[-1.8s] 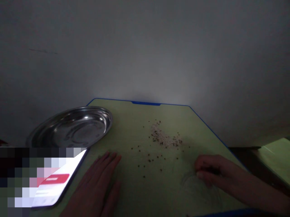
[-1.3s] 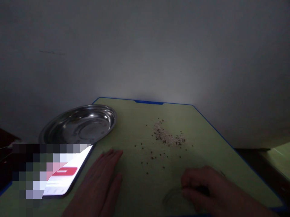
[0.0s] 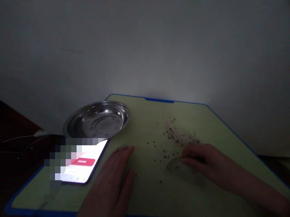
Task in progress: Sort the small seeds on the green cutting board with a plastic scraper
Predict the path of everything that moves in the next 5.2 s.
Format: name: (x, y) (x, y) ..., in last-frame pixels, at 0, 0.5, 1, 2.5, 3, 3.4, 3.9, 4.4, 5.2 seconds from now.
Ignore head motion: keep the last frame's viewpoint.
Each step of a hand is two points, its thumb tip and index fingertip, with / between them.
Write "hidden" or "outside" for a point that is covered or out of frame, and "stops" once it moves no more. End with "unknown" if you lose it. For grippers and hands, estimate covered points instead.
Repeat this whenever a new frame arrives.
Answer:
clear plastic protractor scraper: (184, 172) (180, 201) (157, 172) hidden (188, 198) (190, 206) (202, 169) (202, 178) (192, 202)
left hand: (130, 171)/(133, 150) (129, 172)/(133, 151) (126, 173)/(130, 150) (125, 171)/(127, 151) (126, 172)/(126, 151) (126, 173)/(126, 151) (126, 173)/(126, 151) (127, 172)/(127, 151) (129, 173)/(130, 152)
right hand: (182, 162)/(184, 169) (174, 186)/(176, 192) (157, 163)/(159, 168) unknown

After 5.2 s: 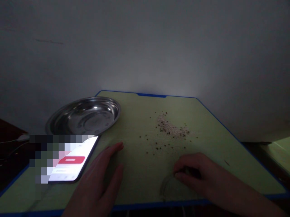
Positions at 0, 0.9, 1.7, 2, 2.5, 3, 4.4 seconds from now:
clear plastic protractor scraper: (180, 187) (163, 154) (159, 164) (153, 169) (156, 187) (172, 171) (166, 175)
right hand: (177, 174)/(173, 177) (163, 145)/(161, 150) (160, 156)/(158, 161) (156, 161)/(153, 165) (154, 174)/(150, 178) (171, 163)/(169, 167) (161, 164)/(159, 169)

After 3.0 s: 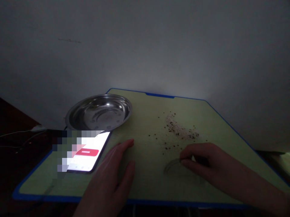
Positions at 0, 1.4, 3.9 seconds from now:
clear plastic protractor scraper: (183, 171) (176, 174) (186, 156)
right hand: (182, 162)/(179, 167) (172, 163)/(169, 167) (186, 148)/(183, 151)

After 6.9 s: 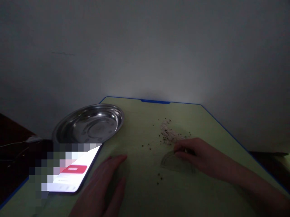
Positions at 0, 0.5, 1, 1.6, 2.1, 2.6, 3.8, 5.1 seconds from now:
clear plastic protractor scraper: (178, 162) (187, 182) (191, 193) (190, 200) (180, 200) (187, 196) (177, 179) (167, 198)
right hand: (177, 156)/(177, 161) (184, 174)/(181, 177) (187, 179)/(185, 183) (191, 182)/(187, 185) (176, 183)/(172, 188) (183, 182)/(180, 187) (174, 167)/(173, 173) (165, 183)/(160, 190)

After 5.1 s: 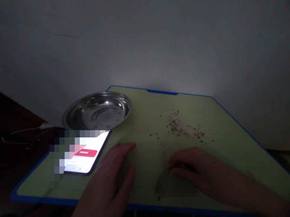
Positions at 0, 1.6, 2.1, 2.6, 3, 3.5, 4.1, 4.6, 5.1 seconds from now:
clear plastic protractor scraper: (176, 183) (177, 134) (149, 119) (152, 143) (180, 147) (189, 184) (194, 159) (188, 159) (195, 190)
right hand: (173, 170)/(168, 176) (180, 125)/(179, 130) (147, 112)/(145, 114) (148, 134)/(146, 136) (179, 138)/(179, 143) (184, 169)/(182, 175) (193, 149)/(193, 157) (185, 148)/(185, 154) (188, 176)/(186, 180)

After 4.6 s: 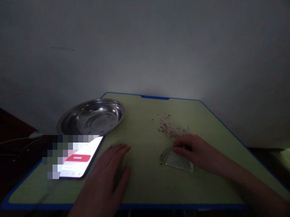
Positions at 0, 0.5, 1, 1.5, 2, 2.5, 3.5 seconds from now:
clear plastic protractor scraper: (177, 159) (182, 188) (181, 157) (175, 154) (174, 156) (176, 160) (170, 181)
small dark seed: (161, 156) (161, 156) (161, 156) (158, 159) (157, 169) (157, 169) hidden
right hand: (174, 149)/(174, 155) (176, 175)/(175, 179) (179, 145)/(181, 153) (172, 144)/(173, 150) (172, 148)/(173, 155) (171, 150)/(172, 156) (166, 170)/(167, 176)

